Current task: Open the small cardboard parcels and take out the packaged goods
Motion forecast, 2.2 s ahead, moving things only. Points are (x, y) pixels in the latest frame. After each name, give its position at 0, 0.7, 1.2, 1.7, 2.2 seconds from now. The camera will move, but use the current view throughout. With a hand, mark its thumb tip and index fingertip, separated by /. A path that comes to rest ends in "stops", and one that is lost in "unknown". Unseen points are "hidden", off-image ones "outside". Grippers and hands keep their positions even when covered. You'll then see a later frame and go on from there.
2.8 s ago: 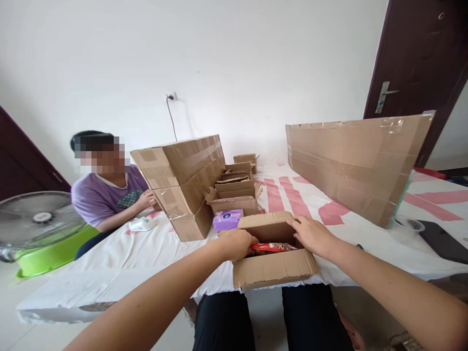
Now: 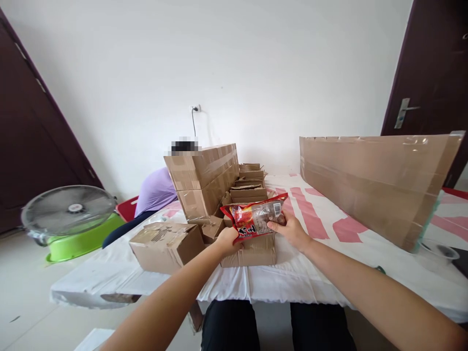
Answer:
small plain cardboard box: (251, 240) (252, 232) (248, 231) (249, 222) (254, 214)
red snack packet: (256, 217) (256, 258) (257, 263) (251, 250) (256, 238)
right hand: (267, 224)/(269, 214) (269, 263)/(271, 247) (267, 266)/(269, 254) (260, 256)/(263, 245) (263, 243)/(269, 236)

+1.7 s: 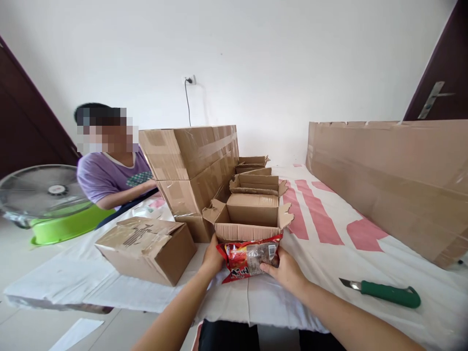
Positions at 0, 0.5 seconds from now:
small plain cardboard box: (249, 220) (255, 211)
red snack packet: (251, 257) (257, 243)
left hand: (229, 243)/(227, 233) (233, 232)/(232, 227)
right hand: (262, 265)/(266, 250) (266, 249)/(273, 239)

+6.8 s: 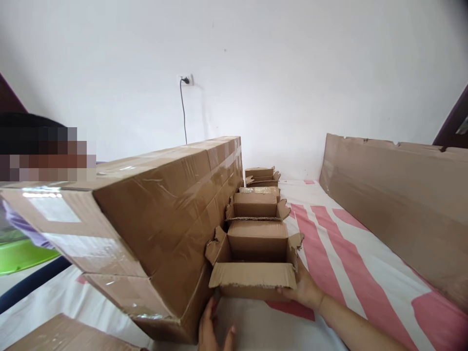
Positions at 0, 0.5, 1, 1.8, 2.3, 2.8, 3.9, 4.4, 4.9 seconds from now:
small plain cardboard box: (254, 261) (254, 244) stops
red snack packet: hidden outside outside (252, 304) (250, 302) (250, 304) (252, 312) stops
left hand: (224, 320)/(211, 300) (228, 320)/(227, 308) (231, 320)/(230, 311) (234, 320)/(225, 310) (230, 309)/(223, 303) (228, 310)/(221, 298) unknown
right hand: (277, 290)/(284, 248) (291, 293)/(292, 264) outside (265, 320)/(269, 301) (261, 326)/(268, 294) outside outside outside outside

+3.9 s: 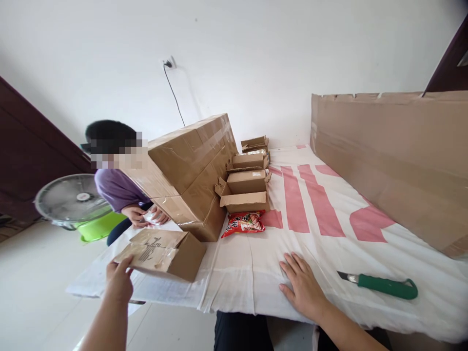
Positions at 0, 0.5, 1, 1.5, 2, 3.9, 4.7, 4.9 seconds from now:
green utility knife: (380, 285) (380, 285) (374, 281) (338, 245) (261, 237) (347, 256) (324, 248) (335, 243)
right hand: (283, 284)/(279, 264) (283, 286)/(279, 264) (352, 281)/(341, 267) (338, 247)/(328, 238) (251, 252)/(239, 251) (336, 267)/(311, 268) (328, 249)/(322, 253) (325, 245)/(318, 246)

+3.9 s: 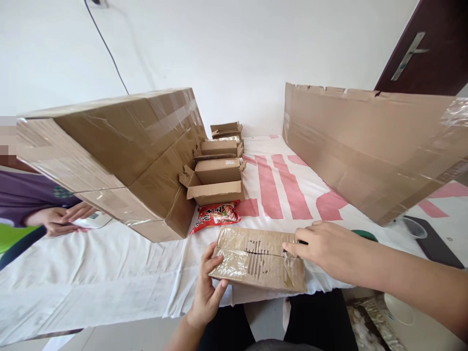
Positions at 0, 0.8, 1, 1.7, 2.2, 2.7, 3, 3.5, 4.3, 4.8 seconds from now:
green utility knife: (342, 239) (303, 232) (321, 234) stops
left hand: (223, 277)/(221, 259) (223, 276)/(221, 259) (223, 277)/(221, 260) (222, 276)/(220, 259) (224, 274)/(222, 258) (225, 272)/(224, 258) (224, 273)/(223, 259) (191, 289)/(223, 284) (230, 290)/(231, 297) (221, 279)/(224, 268)
right hand: (310, 248)/(288, 251) (300, 231)/(294, 236) (298, 228)/(291, 230) (297, 251)/(302, 260) (309, 257)/(311, 264) (357, 250)/(364, 252) (365, 263)/(363, 256) (322, 257)/(318, 255) (311, 251)/(305, 246) (284, 285)/(284, 227)

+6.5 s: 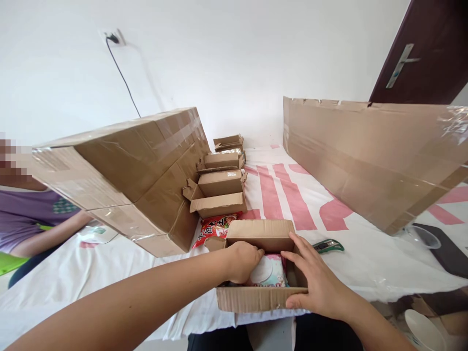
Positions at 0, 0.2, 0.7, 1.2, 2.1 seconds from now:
small taped cardboard box with black print: (262, 268) (262, 269) (259, 277) stops
pink wet wipes pack: (265, 271) (265, 272) (269, 270) (266, 202) (271, 214)
left hand: (251, 285)/(263, 254) (254, 289)/(262, 258) (253, 288)/(265, 247) (261, 219)/(266, 184) (265, 225)/(248, 185)
right hand: (285, 312)/(282, 254) (286, 314)/(283, 256) (291, 326)/(288, 241) (277, 204)/(271, 195) (291, 225)/(276, 201)

